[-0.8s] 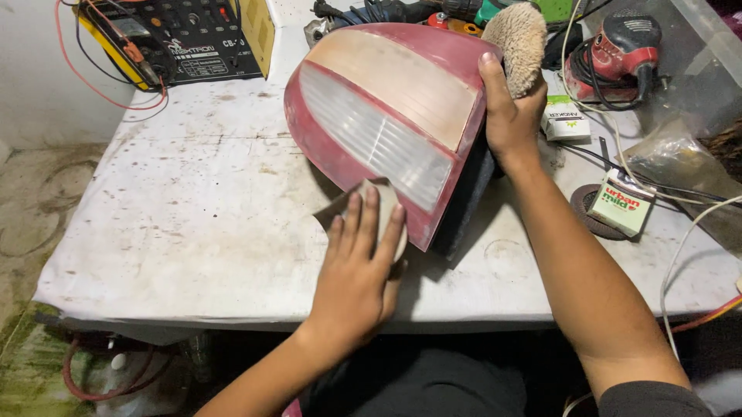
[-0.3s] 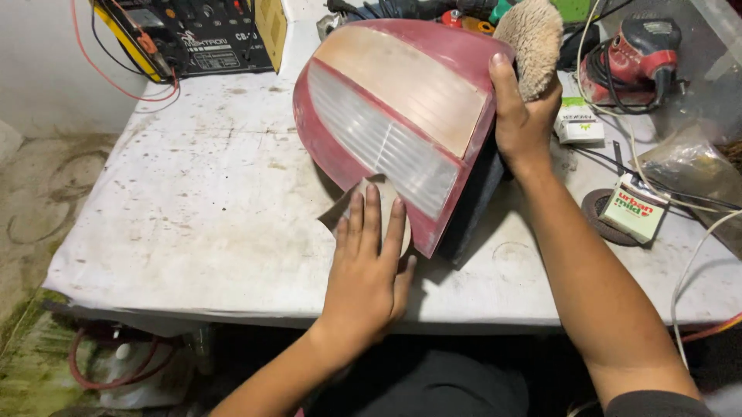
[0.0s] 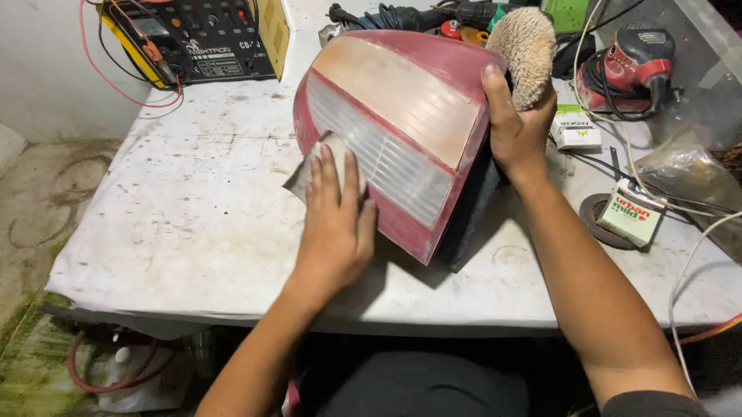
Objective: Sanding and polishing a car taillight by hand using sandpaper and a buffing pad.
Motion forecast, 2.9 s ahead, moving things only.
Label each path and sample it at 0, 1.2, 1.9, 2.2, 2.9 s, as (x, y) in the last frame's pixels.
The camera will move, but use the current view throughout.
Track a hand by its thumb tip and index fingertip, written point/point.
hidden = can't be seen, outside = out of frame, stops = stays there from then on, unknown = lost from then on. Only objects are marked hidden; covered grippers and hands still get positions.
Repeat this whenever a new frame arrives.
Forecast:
piece of sandpaper: (325, 168) (360, 205) (385, 180) (306, 114) (368, 158)
left hand: (375, 208)/(351, 156) (421, 258)/(384, 185) (403, 268)/(418, 186) (342, 171)/(331, 108) (397, 247)/(401, 162)
right hand: (491, 69)/(489, 67) (502, 70)/(502, 64) (504, 69)/(515, 59) stops

